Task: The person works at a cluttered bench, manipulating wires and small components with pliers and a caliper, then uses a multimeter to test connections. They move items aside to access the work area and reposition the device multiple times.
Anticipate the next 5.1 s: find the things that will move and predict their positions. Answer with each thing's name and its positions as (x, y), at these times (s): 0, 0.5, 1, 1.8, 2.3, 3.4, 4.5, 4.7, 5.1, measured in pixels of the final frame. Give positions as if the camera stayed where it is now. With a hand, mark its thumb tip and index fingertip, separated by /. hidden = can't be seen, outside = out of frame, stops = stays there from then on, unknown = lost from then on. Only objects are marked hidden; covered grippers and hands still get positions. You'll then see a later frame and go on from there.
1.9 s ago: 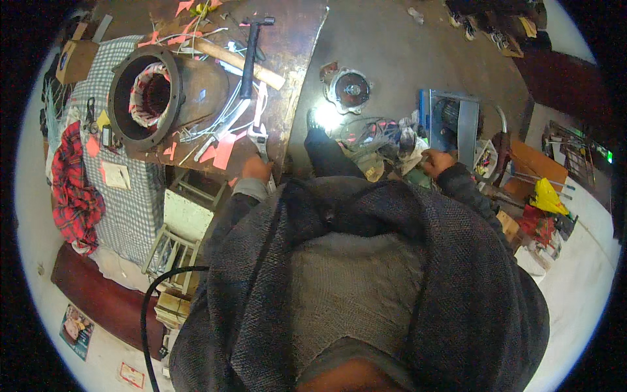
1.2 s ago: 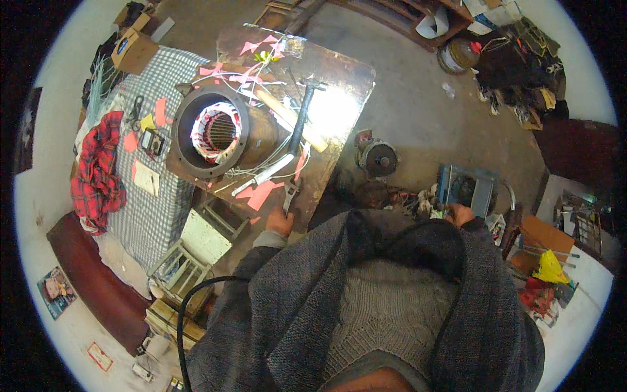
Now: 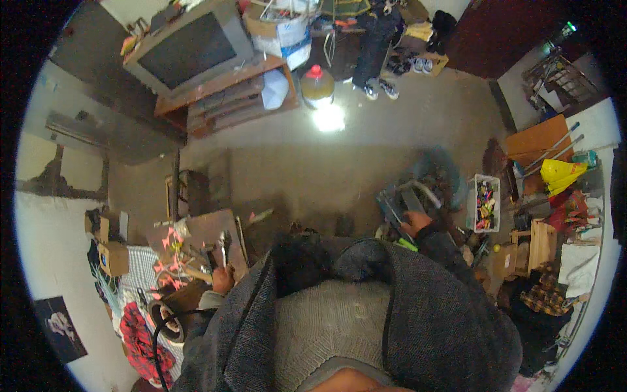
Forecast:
silver adjustable wrench: (224, 249) (300, 86) (398, 66) hidden hidden hidden hidden hidden hidden
wooden chair: (184, 193) (184, 193) (184, 193) (184, 193) (184, 193) (182, 178) (136, 201) (139, 204) hidden
left hand: (238, 267)/(230, 267) (299, 76)/(310, 79) (348, 41)/(351, 42) (272, 71)/(267, 80) (259, 196)/(258, 209) (175, 178)/(184, 175) (119, 212)/(124, 219) (121, 221)/(123, 227) (116, 230)/(118, 241)
right hand: (400, 224)/(404, 214) (337, 101)/(327, 107) (392, 70)/(394, 79) (400, 25)/(404, 29) (341, 29)/(345, 30) (154, 86)/(153, 88) (104, 142)/(105, 143) (96, 150)/(98, 151) (91, 150)/(93, 150)

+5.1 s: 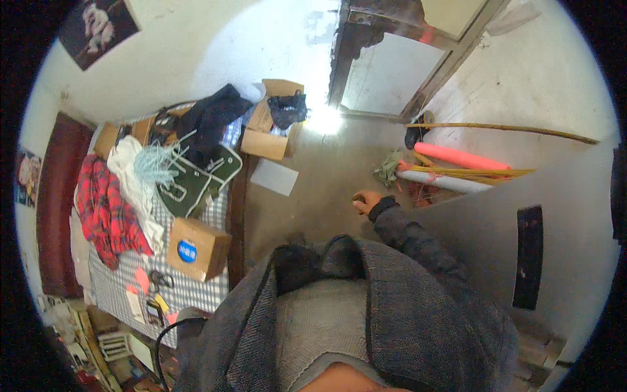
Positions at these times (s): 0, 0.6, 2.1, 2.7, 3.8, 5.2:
worn wooden panel door: (407, 49) (407, 16) (398, 30) hidden hidden outside
left hand: (201, 306)/(187, 302) (235, 121)/(226, 116) (295, 61)/(293, 44) (223, 296)/(191, 298) outside outside
right hand: (353, 203)/(354, 199) (368, 46)/(373, 49) (394, 90)/(394, 89) (310, 131)/(304, 128) (249, 367)/(244, 364) outside/(285, 390)

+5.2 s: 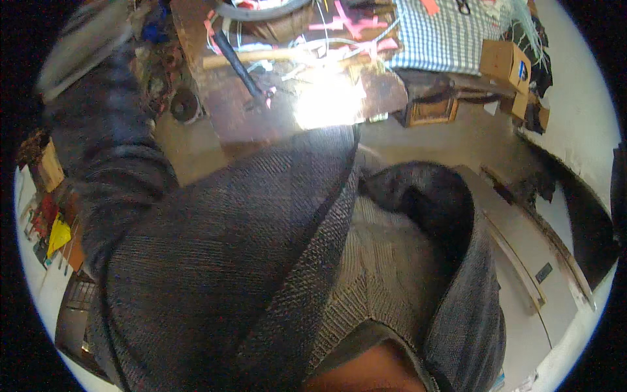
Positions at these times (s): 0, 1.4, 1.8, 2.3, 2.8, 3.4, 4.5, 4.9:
cylindrical motor housing with wound stator: (263, 12) outside outside (270, 8) (277, 13) (303, 53) (310, 61) (323, 80)
left hand: outside outside outside outside outside (283, 26)/outside (341, 103)/(304, 70) (284, 33)/(271, 31)
right hand: (404, 172)/(404, 160) (399, 120)/(396, 109) (386, 116)/(383, 104) (368, 62)/(366, 57) outside (367, 62)/(370, 38) (383, 69)/(359, 64) (395, 91)/(374, 91)

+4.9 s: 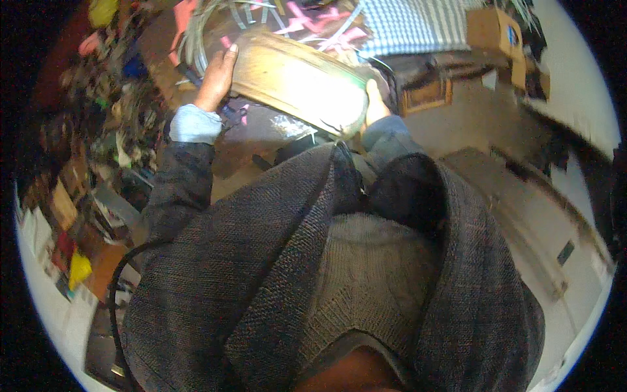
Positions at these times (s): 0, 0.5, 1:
right hand: (369, 83)/(349, 87) (365, 90)/(351, 92) (335, 95)/(337, 93)

